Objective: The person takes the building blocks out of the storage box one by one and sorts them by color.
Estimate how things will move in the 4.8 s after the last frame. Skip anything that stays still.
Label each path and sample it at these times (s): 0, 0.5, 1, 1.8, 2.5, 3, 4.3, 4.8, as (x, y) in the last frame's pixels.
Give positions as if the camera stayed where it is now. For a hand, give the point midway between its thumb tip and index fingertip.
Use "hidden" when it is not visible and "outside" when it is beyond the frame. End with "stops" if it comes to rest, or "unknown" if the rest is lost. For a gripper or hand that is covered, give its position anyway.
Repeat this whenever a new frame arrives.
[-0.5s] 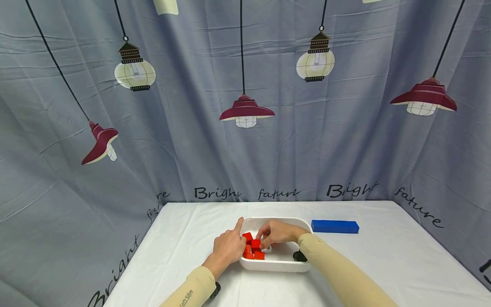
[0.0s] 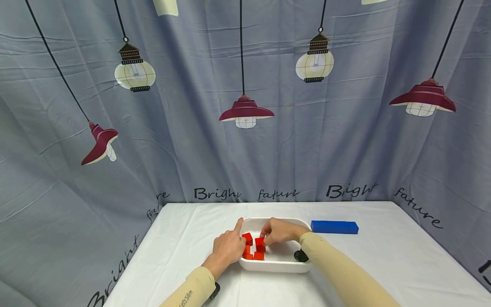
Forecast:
red cube block: (260, 244) (272, 236) (291, 229) (319, 234) (326, 247) (323, 252) stops
right hand: (270, 243) (281, 234) (301, 228) (330, 232) (336, 246) (333, 252) (321, 235) (304, 230)

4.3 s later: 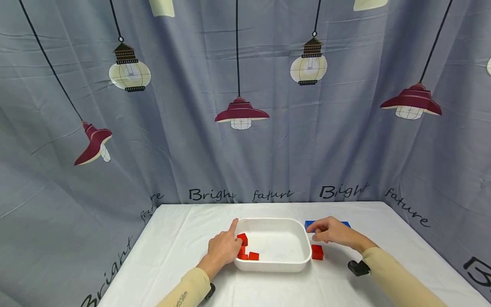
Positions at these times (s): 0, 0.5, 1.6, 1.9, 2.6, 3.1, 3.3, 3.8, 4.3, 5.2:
red cube block: (254, 257) (254, 257) (254, 257) (254, 257) (254, 257) (254, 257) (254, 257) (253, 259) (254, 256) (257, 244)
right hand: (315, 234) (299, 230) (265, 236) (259, 244) (260, 255) (260, 257) (260, 258) (262, 258) (263, 256) (266, 242)

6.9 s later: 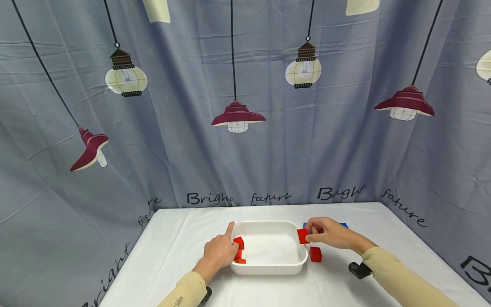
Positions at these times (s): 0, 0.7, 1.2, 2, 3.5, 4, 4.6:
red cube block: (304, 236) (321, 241) (328, 248) (326, 255) stops
right hand: (314, 237) (330, 242) (337, 249) (335, 256) (324, 254) (323, 250) (304, 229)

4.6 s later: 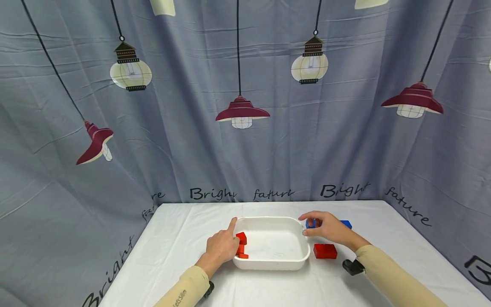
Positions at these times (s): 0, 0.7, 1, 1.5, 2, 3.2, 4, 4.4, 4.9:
red cube block: (242, 238) (242, 238) (242, 238) (242, 238) (242, 238) (247, 237) (269, 229) (282, 228) (303, 231)
right hand: (307, 226) (275, 223) (266, 224) (257, 229) (251, 235) (254, 237) (276, 228) (290, 227) (312, 230)

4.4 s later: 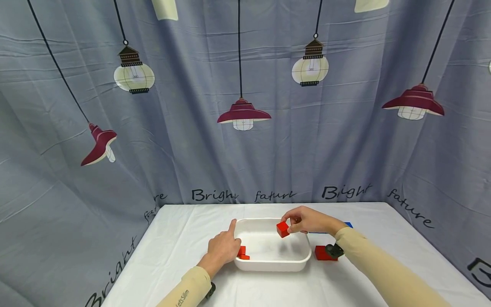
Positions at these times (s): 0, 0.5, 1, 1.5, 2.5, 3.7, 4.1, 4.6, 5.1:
red cube block: (283, 229) (304, 232) (323, 236) (338, 242) (343, 252) stops
right hand: (291, 228) (313, 232) (330, 235) (345, 240) (350, 252) (336, 240) (321, 234) (298, 229) (274, 228)

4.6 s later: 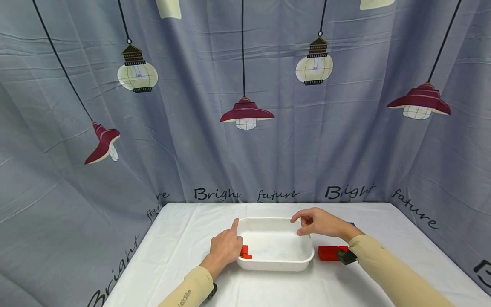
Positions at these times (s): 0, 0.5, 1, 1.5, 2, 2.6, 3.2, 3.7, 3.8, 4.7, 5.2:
small orange-red block: (245, 250) (245, 250) (245, 250) (245, 250) (245, 250) (245, 248) (247, 247) (252, 245) (254, 244) (281, 235) (299, 230)
right hand: (301, 229) (277, 227) (265, 230) (257, 237) (251, 244) (252, 248) (256, 248) (262, 246) (263, 245) (289, 236) (307, 231)

